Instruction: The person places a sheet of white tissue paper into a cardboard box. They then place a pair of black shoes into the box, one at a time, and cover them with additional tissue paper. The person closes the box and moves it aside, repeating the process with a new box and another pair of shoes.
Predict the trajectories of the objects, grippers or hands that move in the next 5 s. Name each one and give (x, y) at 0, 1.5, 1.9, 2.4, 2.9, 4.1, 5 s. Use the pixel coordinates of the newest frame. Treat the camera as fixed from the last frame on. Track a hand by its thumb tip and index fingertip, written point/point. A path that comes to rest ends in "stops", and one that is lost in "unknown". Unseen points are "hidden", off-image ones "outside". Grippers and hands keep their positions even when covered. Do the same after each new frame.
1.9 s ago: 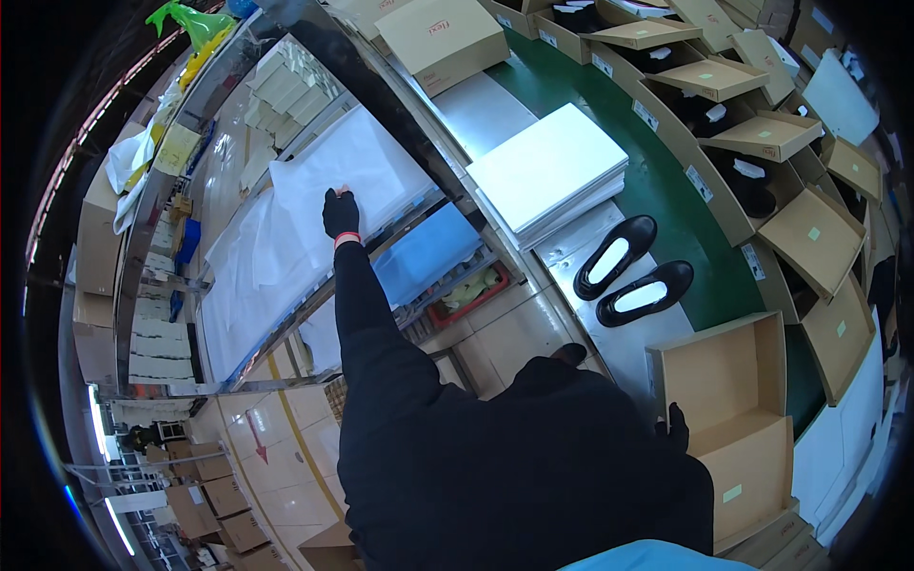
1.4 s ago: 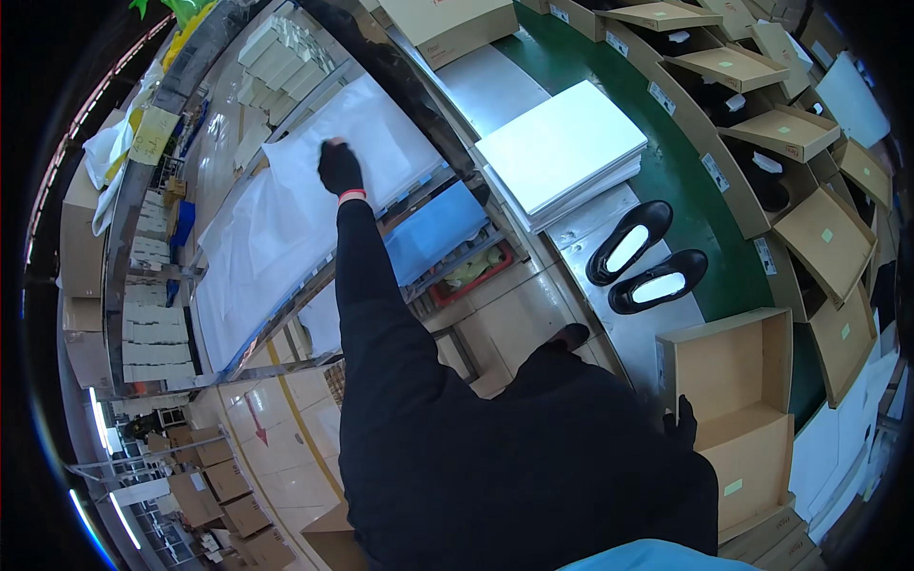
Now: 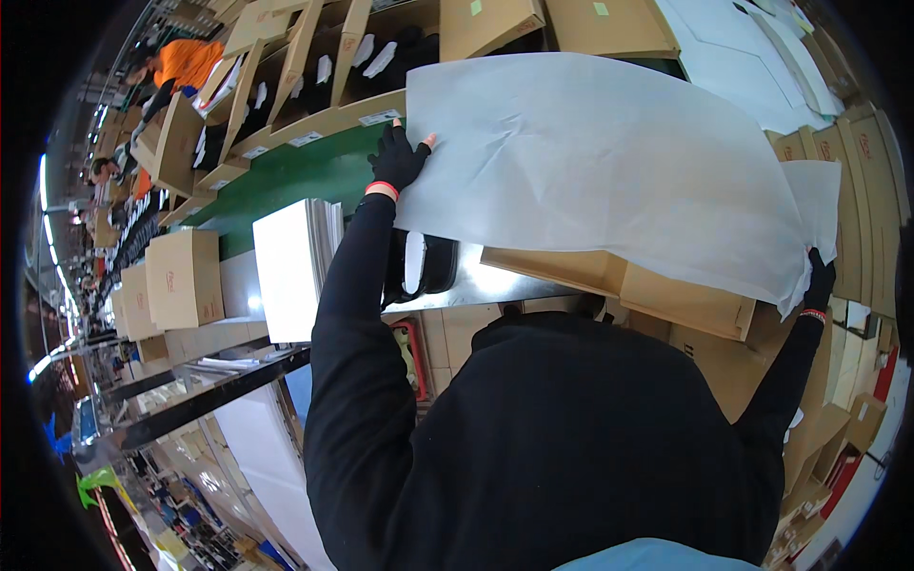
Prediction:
cardboard shoe box with hinged lid: (621, 278) (624, 217) (655, 213) (642, 221) (633, 216) (665, 230) (663, 248)
long white tissue paper sheet: (614, 164) (596, 202) (614, 197) (619, 211) (617, 210) (659, 235) (679, 256)
black ankle boot: (393, 271) (393, 271) (393, 271) (393, 271) (393, 271) (619, 210) (598, 185)
left hand: (433, 140)/(394, 120) (480, 256)/(470, 234) (519, 243)/(520, 220) (530, 265)/(522, 247) (387, 312)/(362, 283) (548, 245)/(544, 208) (541, 256)/(533, 226)
right hand: (811, 246)/(822, 240) (641, 270)/(644, 226) (614, 248)/(609, 172) (614, 266)/(603, 206) (606, 282)/(595, 212) (634, 206)/(626, 206) (695, 304)/(723, 274)

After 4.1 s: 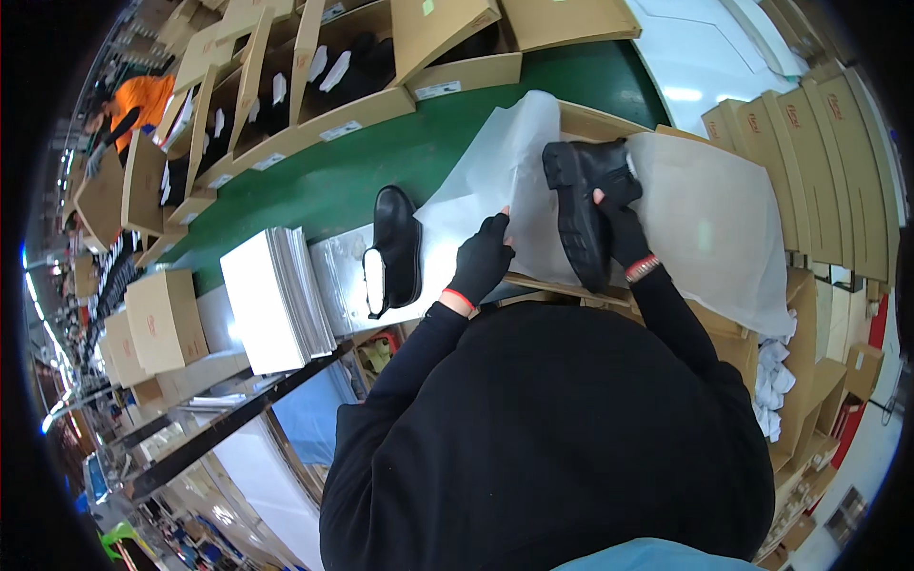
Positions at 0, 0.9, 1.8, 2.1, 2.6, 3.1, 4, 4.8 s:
cardboard shoe box with hinged lid: (636, 214) (636, 232) stops
long white tissue paper sheet: (628, 221) (651, 241) (651, 241) (651, 241) (651, 241) (651, 241) (651, 241) (615, 239)
black ankle boot: (586, 200) (561, 177) (561, 177) (561, 177) (561, 177) (561, 177) (547, 181) (550, 180)
crumpled white paper wad: hidden hidden hidden hidden (824, 324) (627, 256) (535, 276) (506, 260)
left hand: (515, 244)/(507, 207) (509, 256)/(498, 227) (565, 257)/(558, 231) (566, 251)/(565, 229) (639, 242)/(629, 185) (633, 306)/(642, 208) (526, 268)/(542, 258) (458, 223)/(433, 206)
right hand: (600, 195)/(592, 196) (672, 287)/(699, 255) (737, 338)/(738, 339) (728, 344)/(729, 344) (837, 359)/(847, 345) (643, 245)/(629, 208) (561, 209)/(532, 173) (580, 260)/(574, 219)

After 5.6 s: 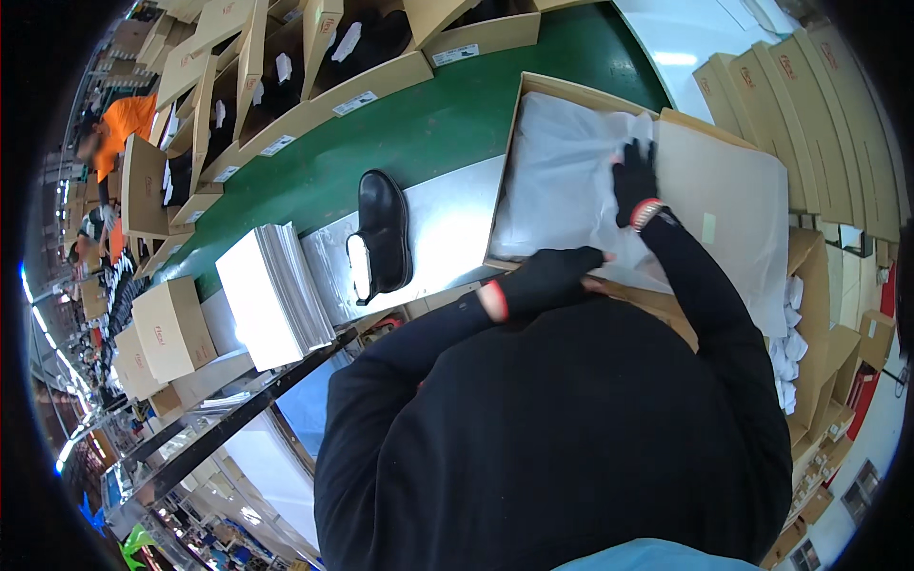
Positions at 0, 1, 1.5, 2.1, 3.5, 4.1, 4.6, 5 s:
long white tissue paper sheet: (621, 193) (664, 209) stops
black ankle boot: (380, 237) (380, 237) (380, 237) (380, 237) (598, 221) (587, 222) stops
white divider sheet: (257, 300) (196, 256) (586, 178) (577, 140) stops
crumpled white paper wad: hidden hidden hidden hidden hidden hidden (852, 303) (734, 172)
left hand: (596, 288)/(607, 259) (182, 286)/(191, 286) (566, 172)/(554, 138) (498, 201)/(478, 140) (585, 222)/(585, 184) (485, 216)/(472, 210) (512, 153)/(496, 123) (665, 249)/(694, 229)
right hand: (607, 217)/(603, 159) (570, 248)/(562, 185) (652, 296)/(658, 283) (655, 285)/(685, 238) (761, 281)/(779, 265) (747, 328)/(754, 319) (830, 315)/(838, 314) (672, 239)/(688, 209)

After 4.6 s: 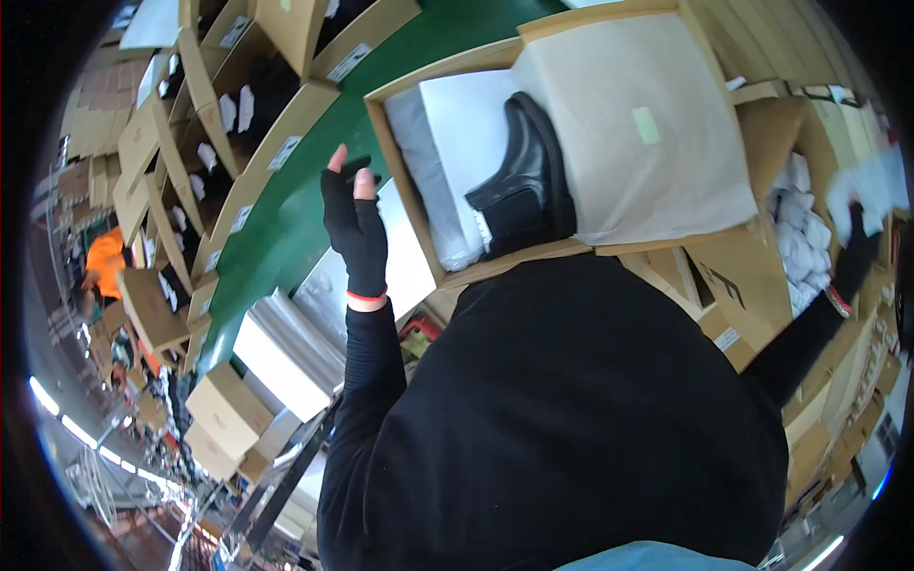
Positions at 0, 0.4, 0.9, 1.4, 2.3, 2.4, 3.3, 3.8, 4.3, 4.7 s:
long white tissue paper sheet: (607, 136) (607, 136) (607, 136) (607, 136) (451, 180) (417, 218) (444, 181) (473, 170) (484, 163) (479, 162)
crumpled white paper wad: (868, 188) (555, 116) (522, 244) (526, 114) (450, 108) (442, 108) hidden hidden hidden hidden
left hand: (381, 177)/(356, 154) (578, 210)/(598, 179) (533, 181)/(522, 145) (534, 142)/(520, 94) (349, 184)/(365, 152) (356, 243)/(348, 185) (418, 255)/(423, 246) (454, 274)/(451, 267) (460, 263)/(462, 258) (470, 272)/(474, 258)
right hand: (847, 203)/(856, 198) (591, 190)/(598, 145) (572, 198)/(581, 154) (607, 172)/(618, 135) (423, 227)/(383, 226) (458, 219)/(420, 227) (422, 116)/(418, 84) (420, 103)/(421, 81) (477, 124)/(483, 87) (411, 137)/(402, 98)

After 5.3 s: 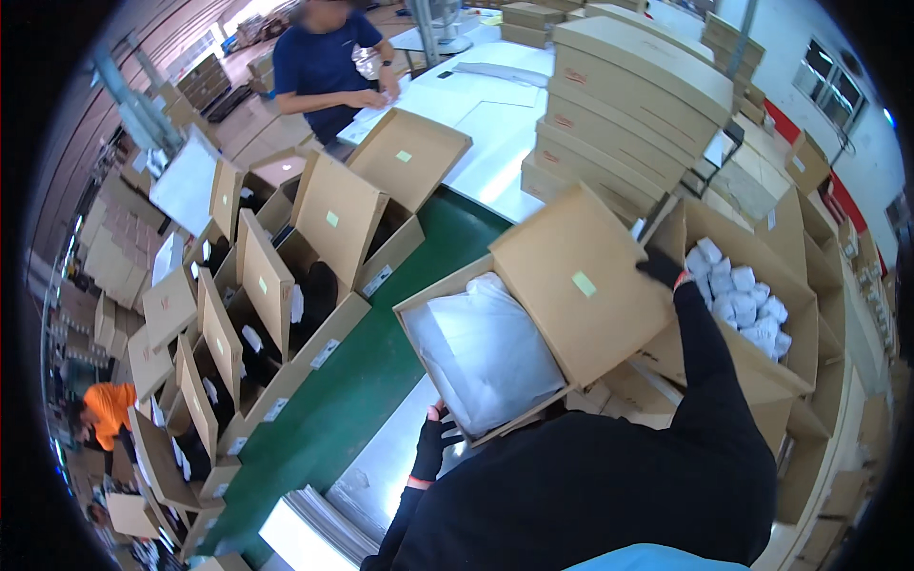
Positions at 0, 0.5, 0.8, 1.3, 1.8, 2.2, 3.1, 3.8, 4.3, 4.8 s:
cardboard shoe box with hinged lid: (528, 314) (534, 269) (564, 226) (569, 213) (591, 177) (594, 156) stops
long white tissue paper sheet: (483, 354) (497, 303) hidden hidden hidden hidden hidden hidden hidden hidden
creased white tissue paper sheet: hidden hidden hidden hidden hidden (691, 541) (691, 541) (691, 541) (693, 533) (709, 528)
left hand: (433, 407)/(445, 396) (498, 312)/(507, 320) (519, 263)/(534, 259) (539, 232)/(541, 238) (573, 179)/(572, 188) (583, 242)/(580, 239) (720, 479)/(717, 476) (716, 531)/(713, 527) (714, 506)/(718, 498) (706, 534)/(703, 535)
right hand: (633, 267)/(638, 249) (559, 303)/(555, 281) (582, 318)/(575, 287) (686, 276)/(680, 256) (697, 323)/(698, 308) (695, 415)/(706, 404) (617, 551)/(613, 555) outside outside (714, 567)/(706, 566)

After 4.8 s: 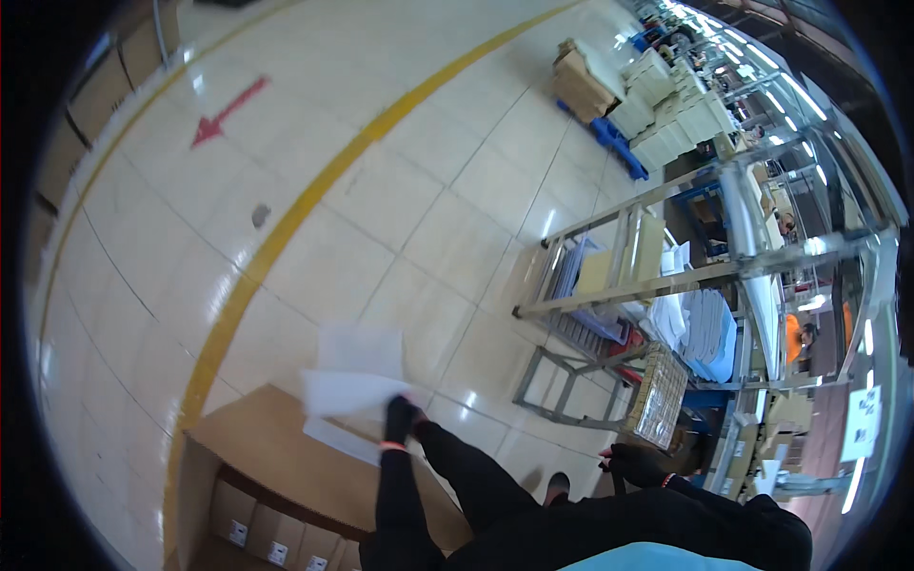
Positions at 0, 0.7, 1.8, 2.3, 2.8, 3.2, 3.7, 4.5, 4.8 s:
creased white tissue paper sheet: (357, 383) (676, 493) (710, 476) (739, 451) (728, 443) (744, 454) stops
cardboard shoe box with hinged lid: outside outside outside (716, 567) (702, 565) (718, 564) (721, 556) stops
pair of black ankle boots: hidden hidden hidden hidden hidden (698, 558) (714, 537) (746, 527) (754, 494)
left hand: (407, 405)/(411, 402) (683, 543)/(678, 537) (710, 493)/(711, 492) (742, 449)/(749, 444) (729, 446)/(735, 440) (748, 476)/(750, 474) (714, 535)/(714, 539) (751, 516)/(752, 511) (754, 493)/(758, 483)
right hand: (604, 465)/(599, 460) (697, 552)/(699, 543) (676, 550)/(674, 549) (689, 558)/(695, 562) (685, 568)/(686, 569) (694, 558)/(693, 558) (696, 537)/(696, 534) stops

